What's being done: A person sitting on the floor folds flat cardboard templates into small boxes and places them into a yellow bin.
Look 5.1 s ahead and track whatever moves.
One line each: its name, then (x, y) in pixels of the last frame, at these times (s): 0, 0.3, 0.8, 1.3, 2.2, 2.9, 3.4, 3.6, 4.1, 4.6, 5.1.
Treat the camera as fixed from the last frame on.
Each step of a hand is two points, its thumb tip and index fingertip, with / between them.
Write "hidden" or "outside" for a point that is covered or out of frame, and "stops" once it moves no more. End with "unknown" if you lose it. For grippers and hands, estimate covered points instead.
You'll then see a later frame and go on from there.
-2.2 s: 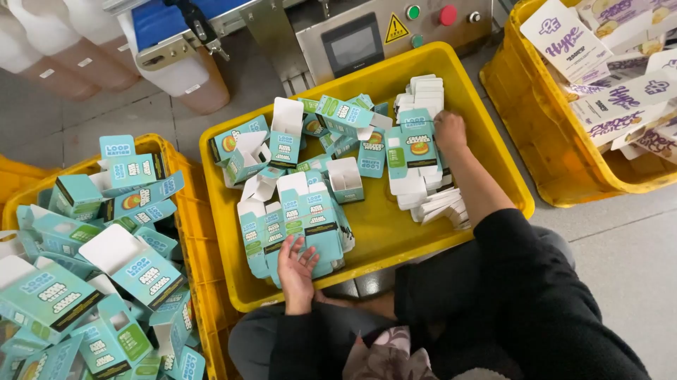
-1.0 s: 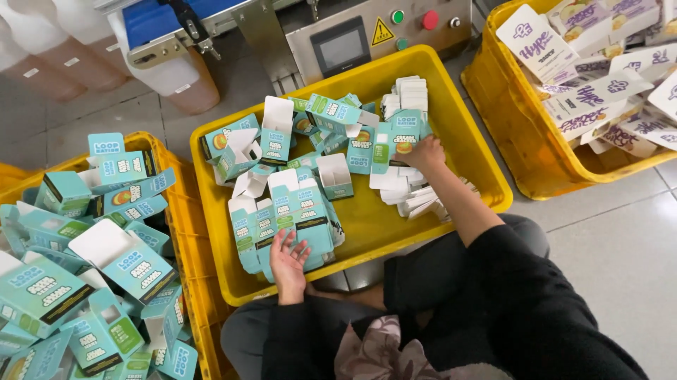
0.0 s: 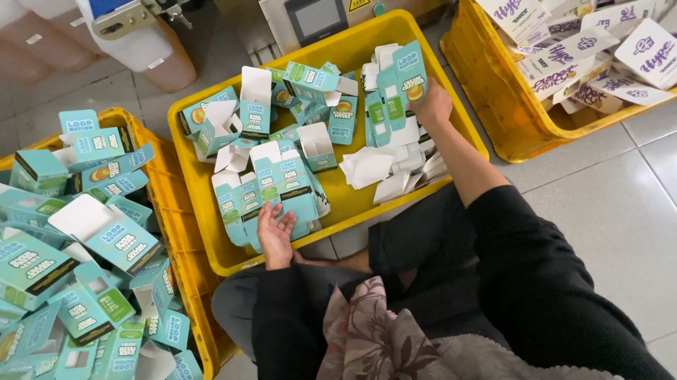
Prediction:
teal cream cracker box: (402, 89) (395, 101) (332, 201) (340, 199) (353, 206) (367, 236) (366, 246) (358, 236) (355, 231) (353, 232) (348, 242)
left hand: (266, 209)/(268, 202) (294, 206)/(287, 193) (358, 232)/(345, 202) (366, 212)/(322, 203) (308, 208)/(337, 200) (369, 245)/(341, 201) (356, 231)/(338, 215) (357, 231)/(312, 196) (375, 245)/(308, 201) (372, 248)/(307, 201) (367, 255)/(304, 203)
right hand: (409, 107)/(425, 88) (406, 110)/(407, 100) (344, 204)/(339, 174) (358, 204)/(354, 205) (369, 215)/(353, 193) (371, 212)/(365, 198) (363, 214)/(365, 187) (358, 205)/(361, 188) (355, 206)/(353, 194) (358, 208)/(339, 201) (345, 224)/(327, 207)

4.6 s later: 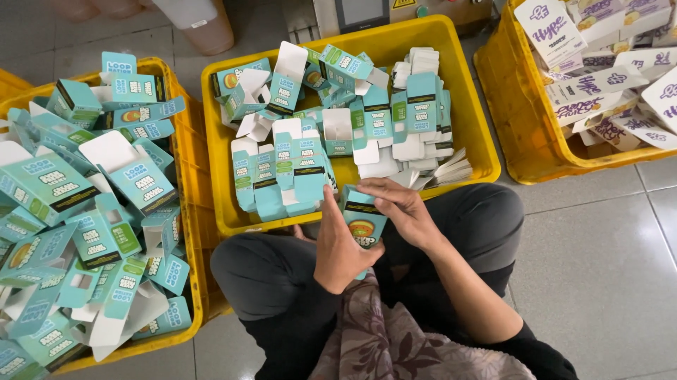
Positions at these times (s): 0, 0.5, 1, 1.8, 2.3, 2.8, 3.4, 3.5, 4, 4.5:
teal cream cracker box: (363, 224) (357, 232) (315, 229) (243, 198) stops
white cardboard insert: hidden hidden hidden (389, 151) (369, 176) (356, 182) stops
left hand: (379, 242)/(325, 185) (373, 248)/(321, 186) (339, 233)/(292, 192) (218, 179)/(253, 180) stops
right hand: (375, 199)/(358, 189) (359, 213)/(345, 193) (390, 189)/(378, 171) (401, 145)/(400, 136) (382, 167)/(385, 163) (410, 160)/(414, 155) (455, 163)/(446, 155) (450, 157)/(445, 150) (446, 167)/(447, 162) (418, 117)/(437, 124)

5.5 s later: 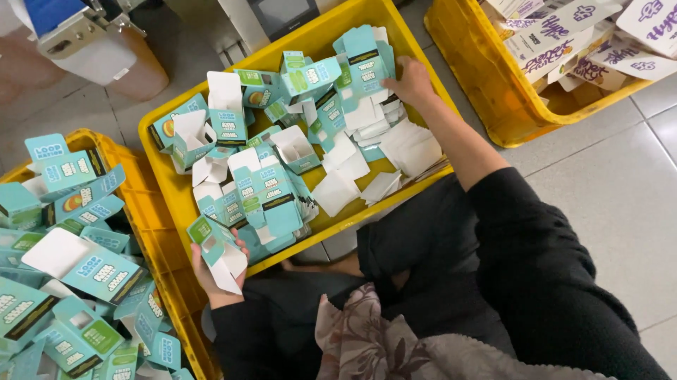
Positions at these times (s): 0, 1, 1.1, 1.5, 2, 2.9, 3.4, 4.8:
teal cream cracker box: (216, 248) (218, 245) (219, 244) (220, 246) (219, 244) (218, 244) (273, 247) (299, 231)
teal cream cracker box: hidden (334, 152) (334, 153) (331, 141) (294, 57) stops
stack of flat teal box templates: (365, 65) (344, 88) stops
white cardboard insert: hidden hidden hidden hidden hidden (363, 168) (347, 180) (323, 233)
left hand: (185, 239)/(221, 227) (189, 237)/(221, 226) (190, 236)/(222, 226) (193, 237)/(223, 229) (192, 236)/(221, 226) (191, 237)/(219, 228) (245, 239)/(279, 212) (270, 227)/(294, 221)
right hand: (382, 81)/(399, 60) (363, 153)/(364, 161) (334, 163)/(359, 145) (330, 172)/(339, 122) (348, 140)/(356, 130) (372, 164)/(381, 151) (357, 164)/(352, 160) (324, 237)/(316, 239)

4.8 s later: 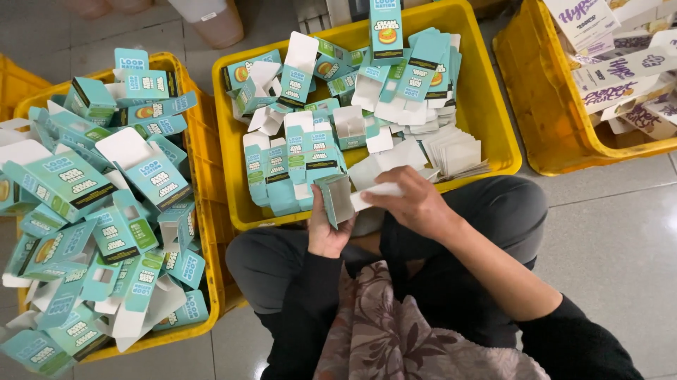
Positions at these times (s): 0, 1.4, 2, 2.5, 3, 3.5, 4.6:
teal cream cracker box: (336, 199) (336, 191) (344, 191) (347, 186) (360, 209) (377, 210) (269, 140)
white cardboard insert: (376, 194) (347, 185) (348, 187) (349, 186) hidden hidden hidden
left hand: (312, 188)/(334, 189) (315, 177)/(338, 183) (326, 175)/(344, 187) (323, 176)/(344, 173) (337, 188)/(358, 194) (382, 230)/(361, 200) (274, 146)/(250, 136)
right hand: (375, 199)/(367, 198) (346, 198)/(344, 201) (349, 192)/(350, 203) (368, 201)/(348, 192) (369, 232)/(378, 171) (380, 240)/(392, 177) (469, 298)/(453, 258)

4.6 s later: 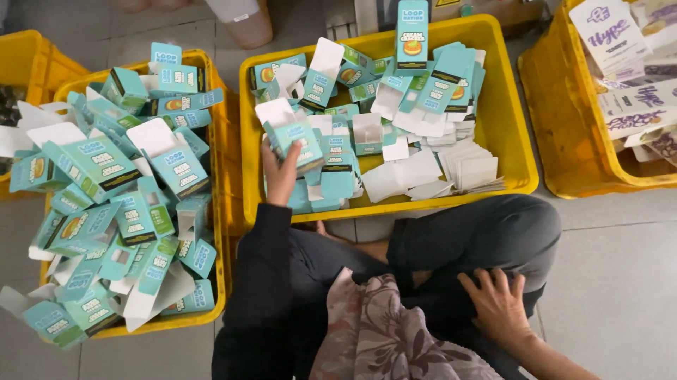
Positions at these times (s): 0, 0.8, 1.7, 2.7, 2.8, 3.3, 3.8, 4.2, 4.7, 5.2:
teal cream cracker box: (293, 139) (379, 83) stops
teal cream cracker box: (392, 139) (392, 139) (399, 146) (424, 176) (423, 181) (375, 182) (365, 178) (372, 182) (403, 200) (402, 202)
left hand: (296, 146)/(274, 135) (346, 156)/(336, 144) (330, 170)/(327, 166) (418, 219)/(378, 161) (418, 220)/(377, 159) (396, 207)/(373, 175) (389, 209)/(370, 184) (400, 203)/(348, 168) (406, 226)/(375, 178) (378, 207)/(384, 188)
right hand: (478, 314)/(464, 272) (483, 309)/(458, 291) (411, 161)/(414, 164) (477, 176)/(470, 181) (478, 175)/(471, 179) (453, 161)/(436, 155) (398, 200)/(396, 172) (368, 233)/(385, 177) (406, 181)/(411, 180) (415, 213)/(400, 199)

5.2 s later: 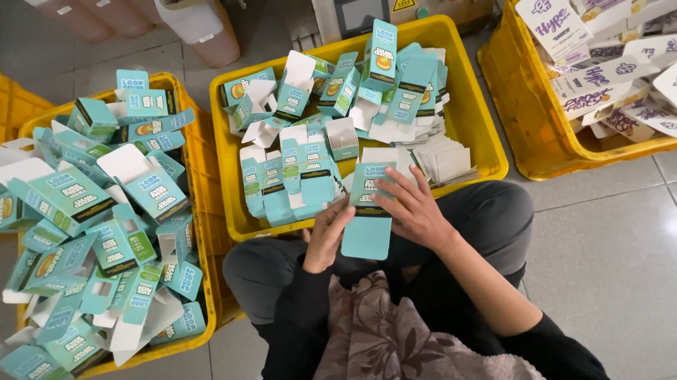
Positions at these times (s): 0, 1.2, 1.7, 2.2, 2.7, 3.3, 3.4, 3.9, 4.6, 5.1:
teal cream cracker box: (372, 198) (369, 241) (365, 240) (367, 229) (368, 224) (369, 232) (369, 243) (366, 263) (298, 207) (263, 198)
left hand: (351, 206)/(356, 188) (357, 219)/(358, 211) (349, 215)/(355, 212) (392, 242)/(349, 189) (385, 243)/(333, 192) (393, 247)/(326, 196) (386, 261)/(333, 209) (385, 274)/(345, 220) (280, 194)/(278, 185) (243, 199)/(271, 187)
right hand: (388, 209)/(371, 196) (369, 219)/(380, 220) (368, 217)/(387, 216) (370, 213)/(382, 169) (381, 203)/(374, 190) (375, 222)/(364, 205) (374, 235)/(366, 216) (370, 245)/(361, 232) (379, 161)/(381, 152) (373, 182)/(384, 175)

